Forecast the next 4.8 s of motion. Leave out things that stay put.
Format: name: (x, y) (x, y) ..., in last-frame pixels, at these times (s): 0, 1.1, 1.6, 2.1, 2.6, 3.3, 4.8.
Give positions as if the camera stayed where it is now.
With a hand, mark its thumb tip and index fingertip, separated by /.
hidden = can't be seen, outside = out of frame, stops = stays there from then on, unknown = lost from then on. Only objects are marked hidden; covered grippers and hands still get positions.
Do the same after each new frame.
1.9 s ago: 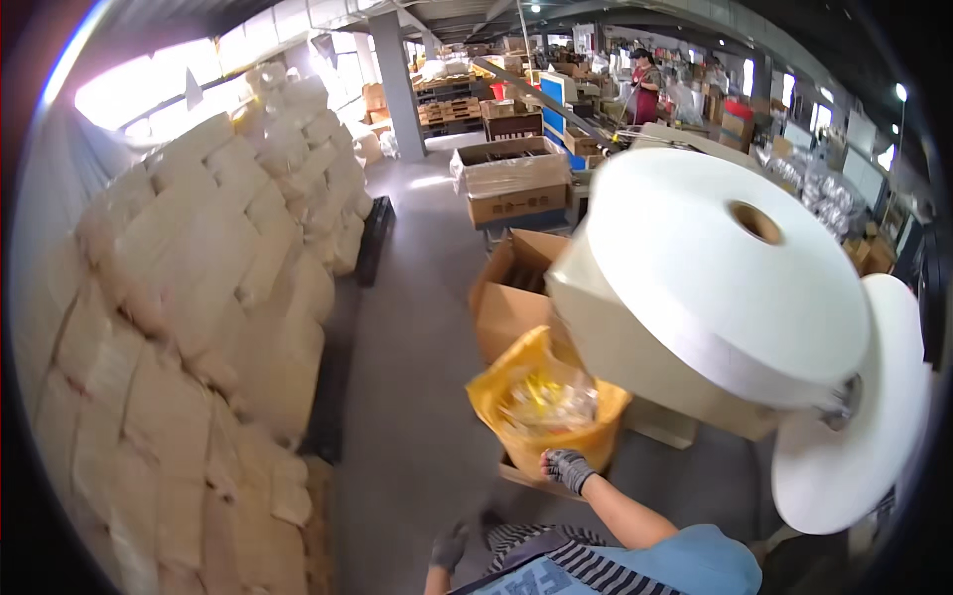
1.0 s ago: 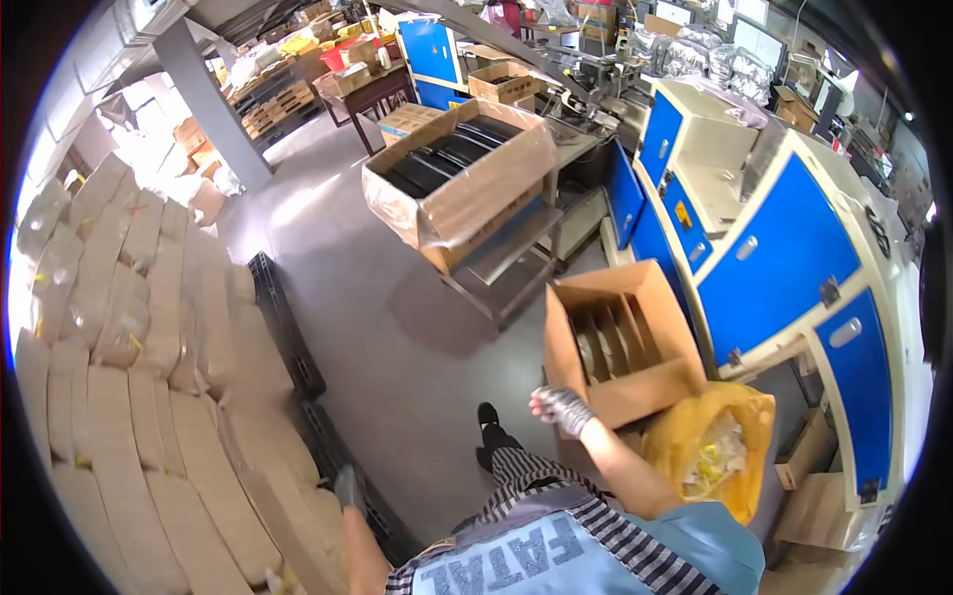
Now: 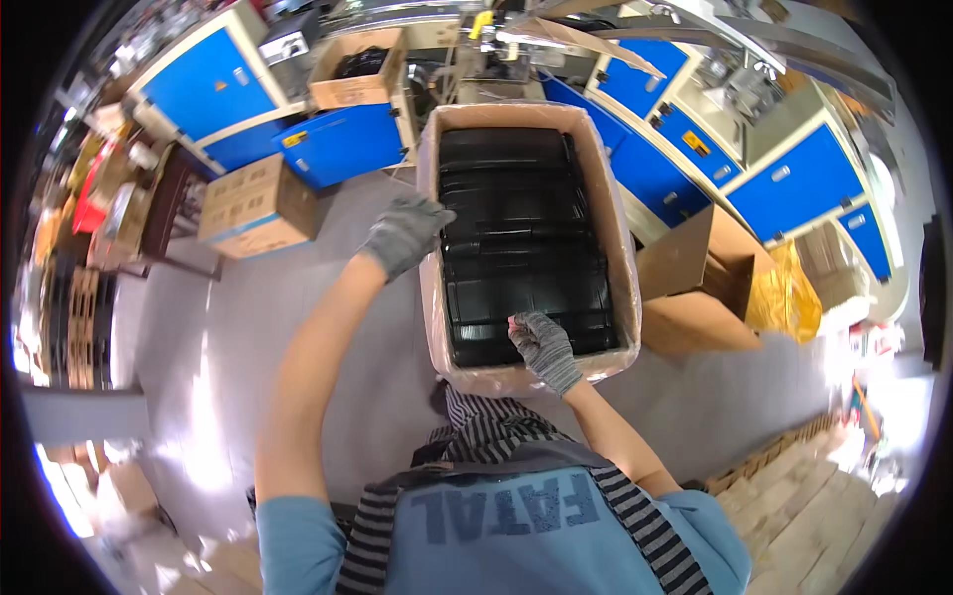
stack of black plastic cutlery: hidden (509, 261) (525, 72) (638, 90) (617, 83) (614, 72) hidden
left hand: (430, 248)/(443, 221) (463, 263)/(485, 268) (518, 37)/(539, 26) (636, 61)/(647, 66) (595, 41)/(602, 43) (459, 130)/(481, 127) (503, 340)/(536, 313)
right hand: (510, 332)/(510, 323) (431, 367)/(436, 366) (468, 41)/(488, 30) (645, 40)/(660, 50) (639, 69)/(651, 81) (590, 223)/(596, 231) (542, 292)/(604, 271)

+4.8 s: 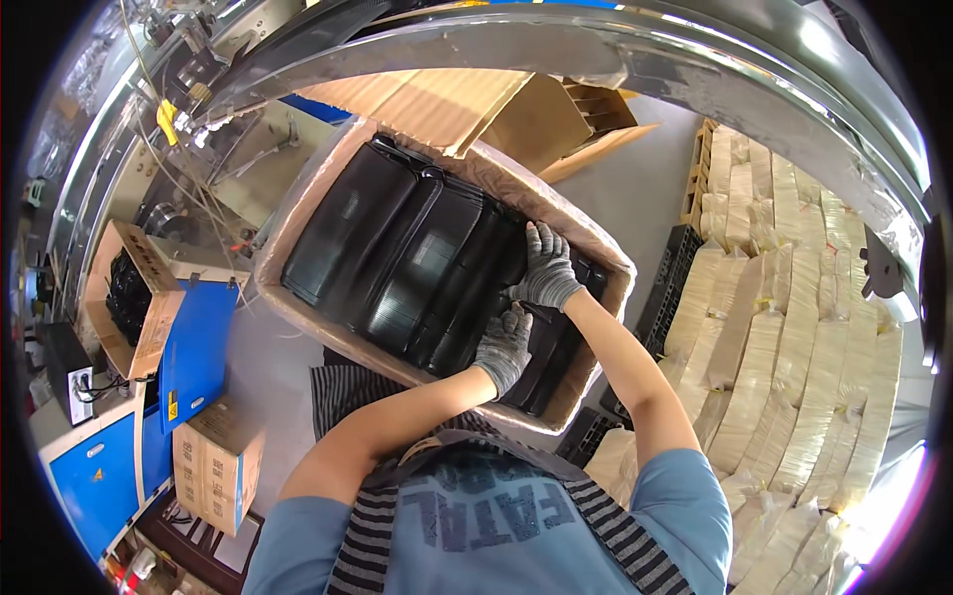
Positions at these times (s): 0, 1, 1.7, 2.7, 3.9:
stack of black plastic cutlery: (524, 297) outside (603, 42) hidden hidden
left hand: (526, 353)/(525, 311) outside (592, 37)/(518, 1) (493, 411)/(495, 381) (504, 413)/(481, 381)
right hand: (510, 293)/(536, 223) (351, 160)/outside (656, 34)/(650, 25) (490, 338)/(508, 285) (479, 359)/(503, 289)

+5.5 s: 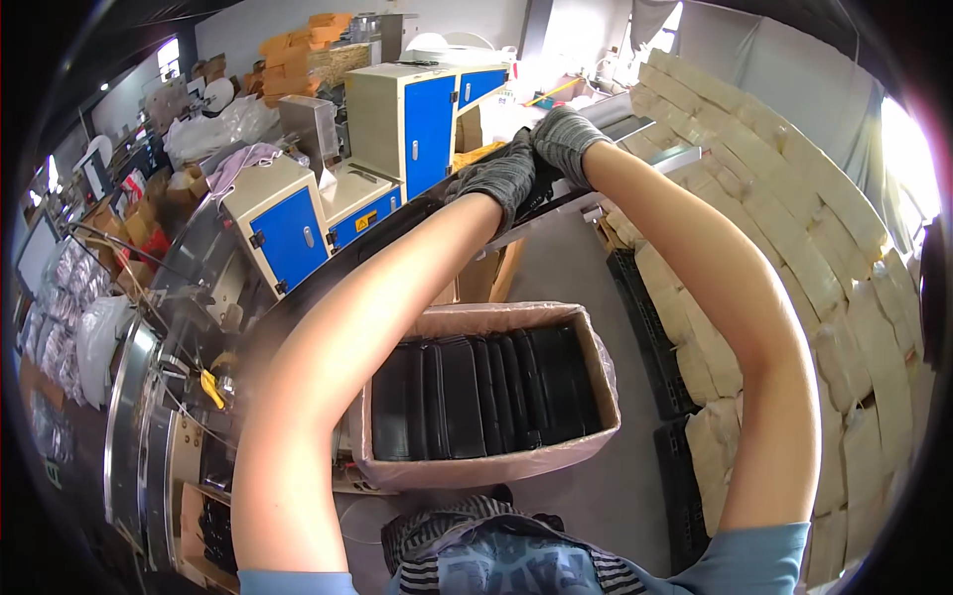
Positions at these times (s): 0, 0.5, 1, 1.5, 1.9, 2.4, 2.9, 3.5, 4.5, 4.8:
stack of black plastic cutlery: (542, 176) (485, 184) hidden hidden hidden (478, 197) (478, 197) hidden hidden hidden
stack of black plastic cutlery: hidden hidden hidden (528, 430) (528, 427) (551, 386) (538, 133) (537, 161) (522, 172) (511, 198)
left hand: (519, 126)/(510, 140) (468, 158)/(451, 160) (362, 293)/(357, 260) (379, 449)/(358, 434) (478, 442)/(467, 432) (556, 407)/(538, 354) (545, 95)/(535, 107) (509, 156)/(498, 143) (497, 228)/(505, 198) (451, 320)/(452, 298)
right hand: (536, 153)/(529, 143) (513, 185)/(522, 175) (505, 340)/(499, 318) (534, 449)/(513, 430) (532, 446)/(513, 429) (557, 389)/(549, 353) (559, 115)/(548, 106) (547, 167)/(535, 156) (533, 167)/(535, 163) (518, 244)/(528, 221)

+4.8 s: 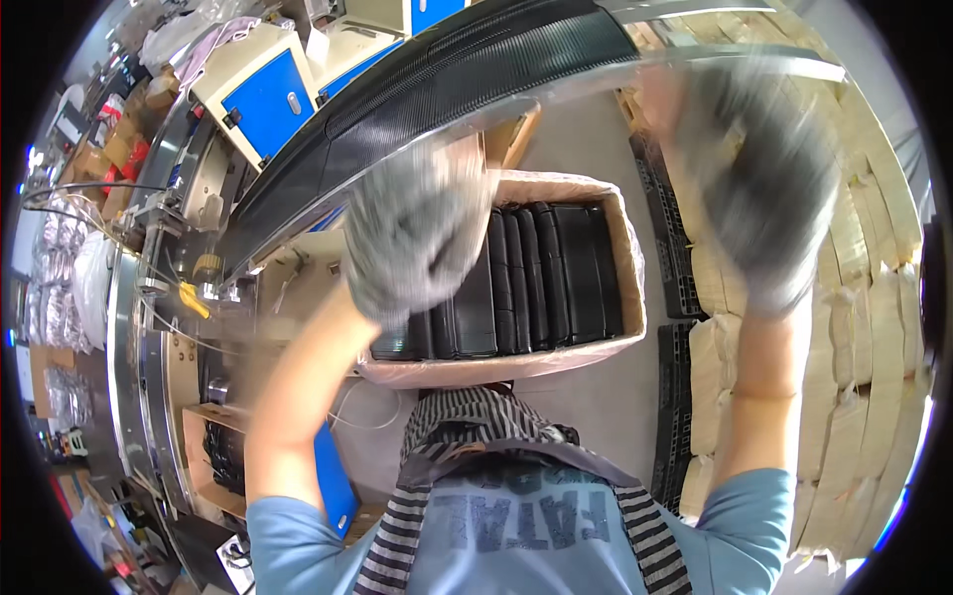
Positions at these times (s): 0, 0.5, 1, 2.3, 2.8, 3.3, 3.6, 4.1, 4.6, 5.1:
stack of black plastic cutlery: hidden (472, 273) (497, 276) (658, 183) (689, 5) outside (660, 6) (679, 22) stops
stack of black plastic cutlery: hidden hidden hidden hidden hidden hidden hidden (462, 302) (460, 304) (474, 269)
left hand: (481, 205)/(486, 174) (490, 298)/(466, 274) (511, 293)/(487, 267) (634, 269)/(556, 141) outside outside (577, 23)/outside (492, 345)/(476, 340) (494, 347)/(472, 342) (492, 337)/(466, 325)
right hand: (626, 107)/(638, 75) (432, 233)/(431, 224) (477, 251)/(475, 240) (721, 243)/(665, 113) outside (690, 3)/(689, 5) outside (456, 309)/(444, 257) (453, 318)/(441, 258) (466, 290)/(490, 220)

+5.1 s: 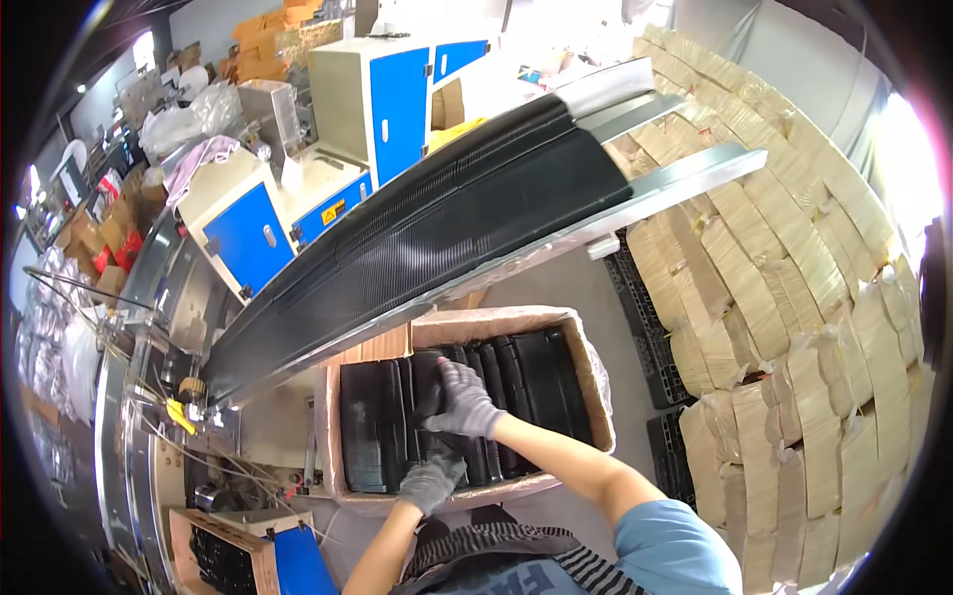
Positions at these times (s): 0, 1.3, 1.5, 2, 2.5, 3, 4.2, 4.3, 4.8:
stack of black plastic cutlery: (435, 405) (671, 106) (663, 101) (640, 102) (655, 109) hidden hidden hidden hidden
open cardboard box with dividers: (483, 305) (483, 305) (483, 305) (483, 305) (483, 305) (483, 305) (462, 192) stops
left hand: (458, 465)/(435, 454) (588, 102)/(609, 45) (537, 86)/(589, 34) (539, 354)/(522, 257) (531, 479)/(528, 461) (588, 419)/(563, 392) (489, 257)/(472, 257) (492, 263)/(472, 261) (455, 263)/(450, 265)
right hand: (427, 426)/(444, 360) (679, 102)/(666, 80) (687, 115)/(677, 103) (671, 103)/(666, 105) (739, 74)/(708, 100) (701, 324)/(686, 310) (507, 239)/(480, 227) (514, 238)/(492, 219) (515, 239)/(505, 215)

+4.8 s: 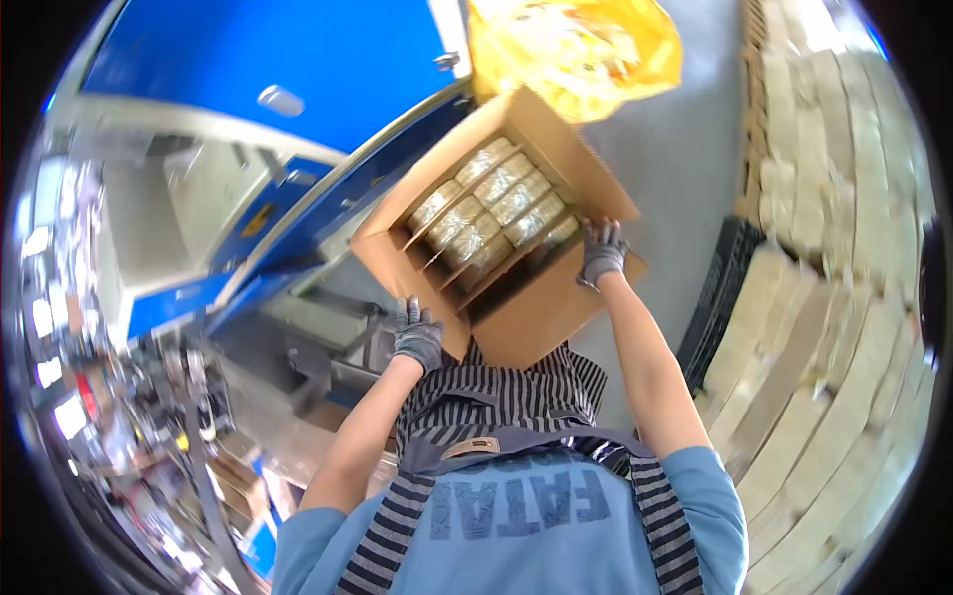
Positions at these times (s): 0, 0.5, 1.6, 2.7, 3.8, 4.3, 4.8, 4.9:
plastic-wrapped round bundle of toothpicks: hidden (552, 230) (551, 232) (553, 250) (264, 252) (223, 209) (200, 192) (189, 195)
left hand: (437, 340)/(437, 323) (413, 355)/(417, 331) (372, 333)/(382, 308) (381, 335)/(393, 311) (278, 242)/(299, 205) (172, 193)/(205, 178) (204, 215)/(194, 198) (196, 220)/(188, 206)
right hand: (580, 277)/(592, 220) (517, 250)/(524, 244) (521, 244)/(530, 239) (546, 257)/(546, 252) (236, 271)/(259, 273) (253, 162)/(242, 174) (259, 188)/(262, 188) (240, 171)/(241, 168)

